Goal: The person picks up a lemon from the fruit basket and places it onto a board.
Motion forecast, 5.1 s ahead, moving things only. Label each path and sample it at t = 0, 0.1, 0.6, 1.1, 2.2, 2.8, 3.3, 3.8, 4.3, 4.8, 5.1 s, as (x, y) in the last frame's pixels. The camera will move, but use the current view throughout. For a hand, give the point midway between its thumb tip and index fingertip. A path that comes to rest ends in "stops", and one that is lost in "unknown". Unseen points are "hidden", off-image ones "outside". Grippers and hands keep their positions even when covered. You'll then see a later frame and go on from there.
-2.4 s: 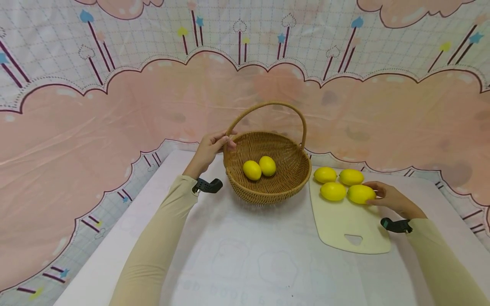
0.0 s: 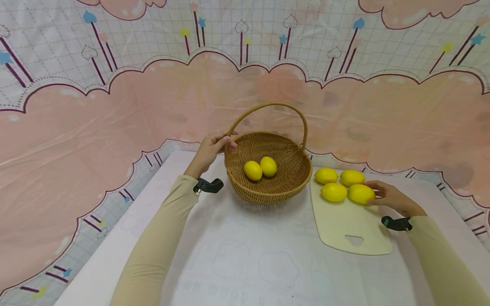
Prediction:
yellow lemon: (253, 171) (253, 171) (253, 171) (253, 171) (253, 170) (254, 177) (255, 180) (254, 181) (251, 173) (275, 156) (309, 163)
right hand: (358, 194) (359, 192) (349, 158) (278, 146) (243, 163) (246, 173) (247, 178) (248, 179) (246, 170) (270, 154) (305, 162)

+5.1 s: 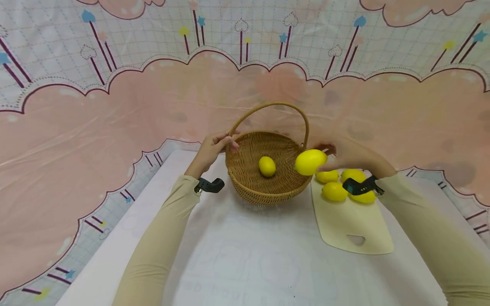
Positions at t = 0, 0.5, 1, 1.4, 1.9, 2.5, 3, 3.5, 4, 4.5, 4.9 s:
yellow lemon: (311, 162) (351, 196) (346, 209) (341, 212) (342, 213) (342, 199) stops
right hand: (306, 162) (346, 196) (340, 208) (337, 210) (337, 210) (344, 196) (311, 156) (262, 155) (255, 155) (261, 162) (256, 165)

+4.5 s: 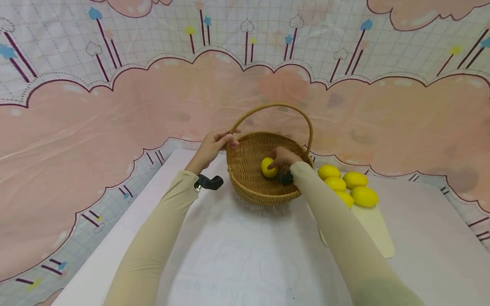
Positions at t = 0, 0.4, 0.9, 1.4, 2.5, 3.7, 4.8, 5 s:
yellow lemon: (269, 167) (263, 171) (262, 176) (260, 179) (270, 157) (370, 208) (366, 217) (367, 217)
right hand: (263, 163) (258, 165) (255, 172) (256, 178) (268, 157) (367, 208) (364, 218) (364, 217)

